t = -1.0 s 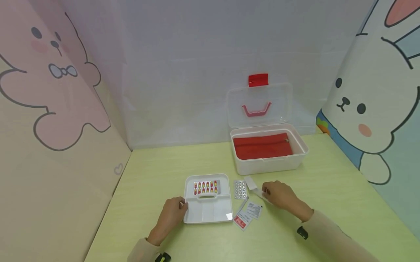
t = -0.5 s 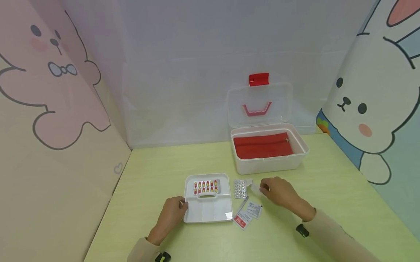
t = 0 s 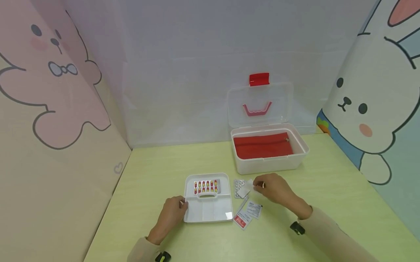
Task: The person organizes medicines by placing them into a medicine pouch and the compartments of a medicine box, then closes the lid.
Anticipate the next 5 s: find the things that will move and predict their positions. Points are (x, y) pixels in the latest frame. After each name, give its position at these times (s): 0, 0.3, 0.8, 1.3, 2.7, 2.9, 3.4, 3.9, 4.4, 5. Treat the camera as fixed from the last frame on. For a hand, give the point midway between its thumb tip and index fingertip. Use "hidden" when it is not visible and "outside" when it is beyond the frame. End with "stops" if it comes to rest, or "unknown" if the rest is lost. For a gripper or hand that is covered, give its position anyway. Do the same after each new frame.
white adhesive bandage: (245, 189) (240, 187) (222, 186) (208, 195) (205, 206) stops
right hand: (254, 188) (245, 186) (225, 189) (212, 199) (212, 205) (216, 198) (230, 186) (239, 185) (244, 189) (248, 187)

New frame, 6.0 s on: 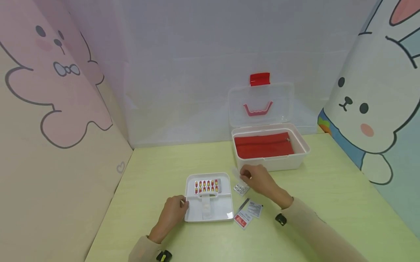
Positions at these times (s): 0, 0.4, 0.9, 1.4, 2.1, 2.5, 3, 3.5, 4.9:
white adhesive bandage: (238, 175) (226, 181) (211, 192) (205, 200) (205, 205) (205, 207) (209, 202) stops
right hand: (240, 178) (227, 181) (214, 194) (208, 203) (211, 209) (212, 210) (215, 197) (232, 186) (253, 205)

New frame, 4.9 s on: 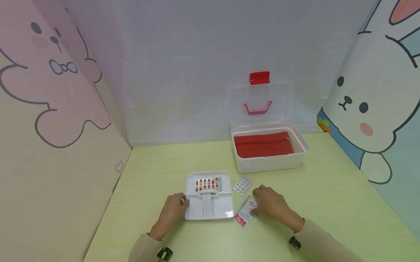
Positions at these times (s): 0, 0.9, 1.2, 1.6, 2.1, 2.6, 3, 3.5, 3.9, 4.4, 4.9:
gray printed sachet: (252, 207) (254, 203) (258, 203) (253, 189) (239, 184) (225, 181) (212, 188) (203, 195) (202, 203) stops
white compartment tray: (209, 196) (211, 193) (211, 193) (212, 194) (214, 191) stops
left hand: (188, 201) (190, 200) (190, 199) (191, 199) (193, 196) stops
right hand: (252, 205) (255, 205) (258, 197) (254, 183) (239, 177) (225, 176) (213, 182) (204, 189) (202, 195) stops

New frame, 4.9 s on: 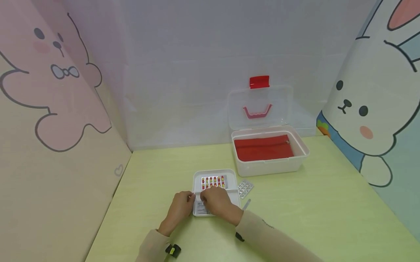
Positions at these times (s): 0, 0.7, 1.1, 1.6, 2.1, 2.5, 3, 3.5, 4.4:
red and white sachet: (244, 223) (244, 223) (244, 223) (244, 223) (244, 223) (244, 223) (243, 224) (243, 222) (251, 215)
right hand: (205, 201) (201, 197) (208, 189) (228, 181) (242, 189) (246, 201) (247, 217) (244, 221) (250, 209)

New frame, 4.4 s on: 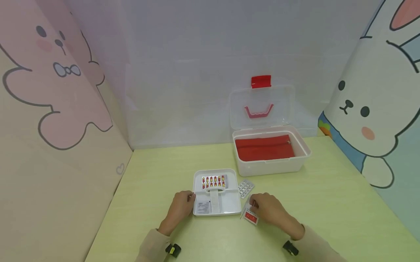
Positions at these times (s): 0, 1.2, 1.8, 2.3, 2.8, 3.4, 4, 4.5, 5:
red and white sachet: (251, 215) (214, 190) (204, 202) (203, 209) stops
right hand: (250, 209) (213, 185) (203, 196) (202, 202) (205, 203) (200, 200) (205, 184) (225, 176) (241, 178)

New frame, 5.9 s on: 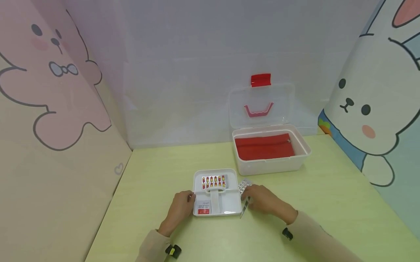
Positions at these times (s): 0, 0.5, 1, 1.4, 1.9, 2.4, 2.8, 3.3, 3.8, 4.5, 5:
metal tweezers: (245, 207) (246, 212) (244, 214) (245, 218) (235, 199) (222, 180) (213, 173) hidden hidden hidden hidden
right hand: (247, 203) (247, 210) (248, 214) (248, 216) (239, 198) (223, 179) (217, 173) (216, 174) (217, 175) (216, 173) (222, 168)

